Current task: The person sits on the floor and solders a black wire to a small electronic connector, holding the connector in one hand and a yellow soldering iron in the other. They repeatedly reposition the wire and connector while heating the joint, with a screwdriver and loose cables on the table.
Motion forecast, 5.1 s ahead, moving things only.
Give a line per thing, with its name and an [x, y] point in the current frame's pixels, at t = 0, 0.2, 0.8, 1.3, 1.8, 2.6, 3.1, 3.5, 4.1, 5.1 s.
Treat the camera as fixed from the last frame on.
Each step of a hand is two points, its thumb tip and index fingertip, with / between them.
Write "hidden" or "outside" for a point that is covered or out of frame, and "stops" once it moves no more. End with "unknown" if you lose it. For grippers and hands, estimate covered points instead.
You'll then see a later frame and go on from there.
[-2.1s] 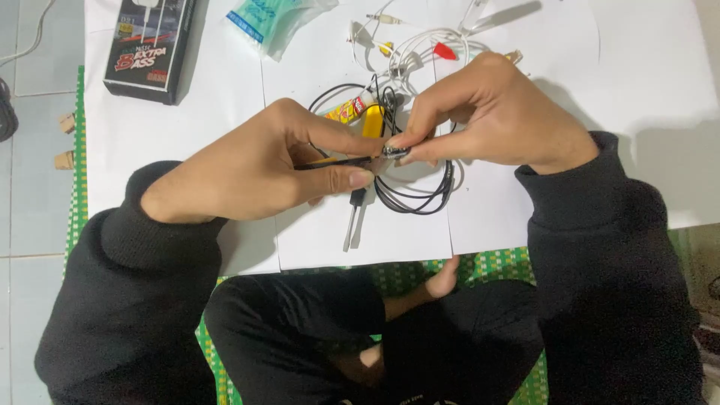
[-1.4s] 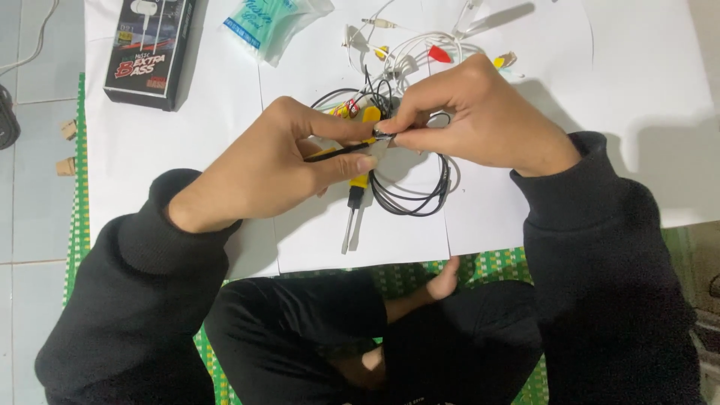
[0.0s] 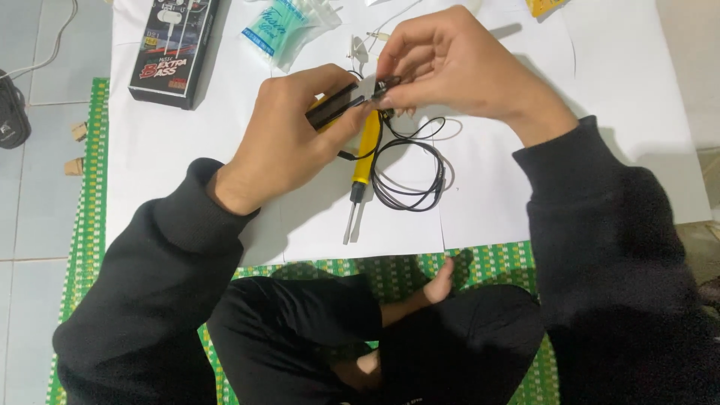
black and yellow utility knife: [335, 106] [335, 99] [330, 121] [326, 122] [324, 128] [319, 123] [321, 123] [322, 124] [325, 124] [321, 133]
small black connector with black cable: [385, 85] [385, 77] [379, 79] [380, 83] [382, 92] [382, 90] [376, 96] [373, 98] [367, 100] [375, 111]
left hand: [363, 114]/[357, 95] [372, 99]/[366, 67] [357, 126]/[360, 93] [356, 128]/[361, 99] [352, 135]/[363, 105] [348, 131]/[367, 103] [351, 132]/[366, 109] [351, 132]/[360, 111] [353, 136]/[359, 112] [344, 149]/[361, 125]
right hand: [389, 104]/[381, 79] [393, 95]/[375, 71] [386, 98]/[364, 71] [390, 101]/[362, 75] [389, 108]/[369, 82] [389, 109]/[366, 80] [385, 113]/[365, 89] [384, 113]/[361, 91] [386, 111]/[358, 96] [391, 125]/[364, 100]

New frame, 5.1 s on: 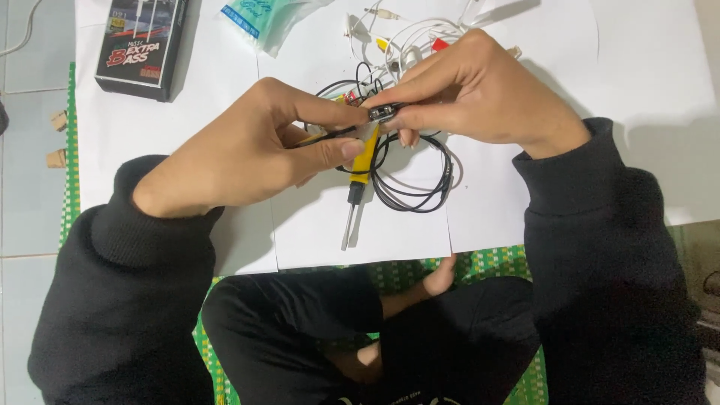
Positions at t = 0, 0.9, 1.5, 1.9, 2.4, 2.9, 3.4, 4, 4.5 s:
small black connector with black cable: [382, 113] [369, 106] [369, 109] [371, 112] [373, 116] [380, 114] [381, 116] [375, 117] [370, 116]
left hand: [351, 155]/[369, 128] [363, 146]/[369, 113] [358, 146]/[363, 116] [357, 151]/[366, 130] [357, 156]/[363, 132] [354, 157]/[370, 134] [358, 158]/[369, 137] [363, 149]/[365, 140] [362, 151]/[363, 129]
right hand: [400, 127]/[372, 100] [388, 116]/[362, 100] [389, 116]/[363, 103] [389, 120]/[364, 103] [388, 129]/[365, 109] [393, 128]/[372, 110] [397, 130]/[372, 108] [392, 129]/[369, 111] [389, 126]/[366, 107]

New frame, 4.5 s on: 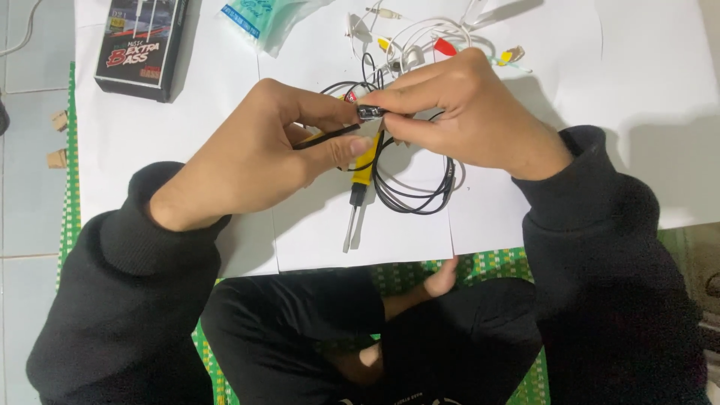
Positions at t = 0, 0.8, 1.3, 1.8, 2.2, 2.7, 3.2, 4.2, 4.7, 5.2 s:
left hand: [361, 147]/[362, 125] [360, 149]/[369, 121] [356, 151]/[362, 125] [354, 155]/[368, 131] [352, 157]/[371, 135] [350, 157]/[370, 132] [349, 157]/[371, 129] [355, 144]/[363, 119] [353, 150]/[365, 142] [349, 150]/[364, 147]

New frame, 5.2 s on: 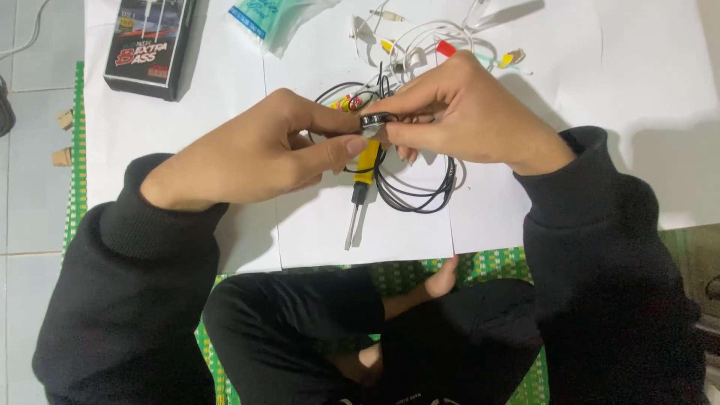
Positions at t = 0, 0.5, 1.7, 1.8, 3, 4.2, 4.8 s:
black and yellow utility knife: [330, 138] [331, 138] [329, 138] [327, 139] [328, 142] [332, 148] [328, 153]
small black connector with black cable: [377, 119] [381, 117] [375, 117] [374, 119] [383, 121] [373, 127] [378, 134]
left hand: [352, 153]/[366, 150] [357, 154]/[373, 153] [357, 151]/[369, 143] [357, 151]/[368, 144] [352, 159]/[375, 152] [363, 159]/[362, 151] [357, 171]/[368, 157]

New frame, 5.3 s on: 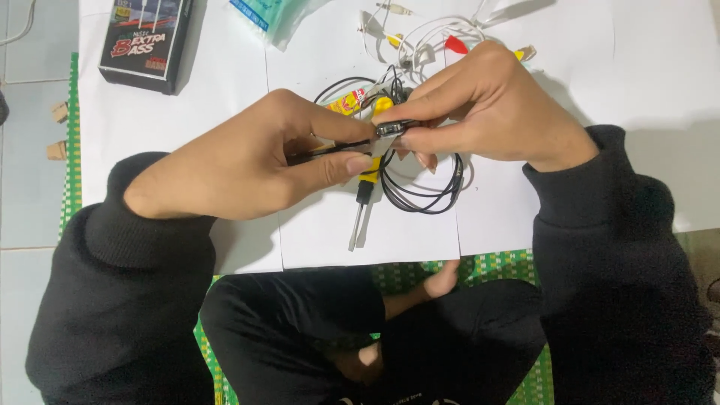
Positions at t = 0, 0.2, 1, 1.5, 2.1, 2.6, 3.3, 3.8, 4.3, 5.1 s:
black and yellow utility knife: [328, 150] [328, 150] [330, 139] [330, 138] stops
small black connector with black cable: [391, 128] [391, 130] [378, 116] [377, 114] [380, 116] [380, 115] [384, 113] [385, 110] [379, 108] [378, 110]
left hand: [363, 174]/[385, 165] [360, 173]/[386, 163] [369, 151]/[374, 146] [366, 151]/[371, 145] [363, 153]/[375, 152] [360, 155]/[375, 150] [359, 160]/[379, 145] [353, 157]/[379, 134] [365, 144]/[371, 143] [362, 147]/[373, 148]
right hand: [407, 146]/[384, 122] [408, 149]/[383, 122] [398, 131]/[370, 111] [395, 132]/[368, 105] [397, 131]/[370, 109] [395, 133]/[366, 108] [403, 134]/[374, 114] [403, 132]/[378, 108] [398, 123]/[371, 100] [401, 126]/[370, 104]

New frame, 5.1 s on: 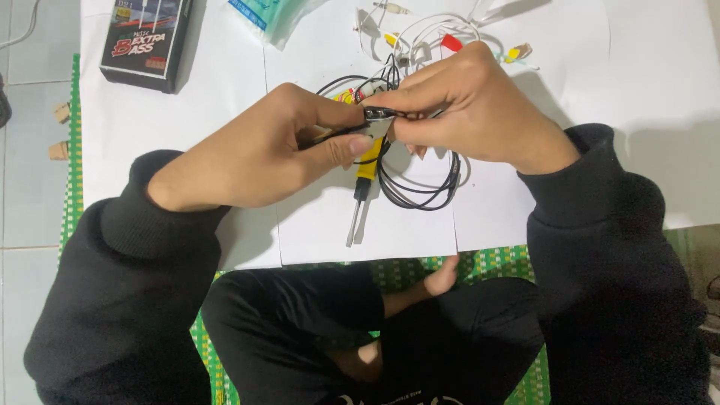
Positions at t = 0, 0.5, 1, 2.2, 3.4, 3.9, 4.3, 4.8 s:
small black connector with black cable: [379, 114] [379, 121] [384, 119] [381, 112] [386, 116] [391, 114] [394, 117] [398, 113]
left hand: [362, 148]/[373, 150] [360, 159]/[378, 150] [358, 163]/[379, 152] [367, 149]/[369, 145] [361, 157]/[380, 150] [360, 159]/[384, 145] [362, 161]/[384, 163] [362, 160]/[376, 177]
right hand: [401, 129]/[371, 109] [399, 135]/[372, 119] [403, 138]/[382, 121] [399, 126]/[373, 103] [403, 134]/[380, 112] stops

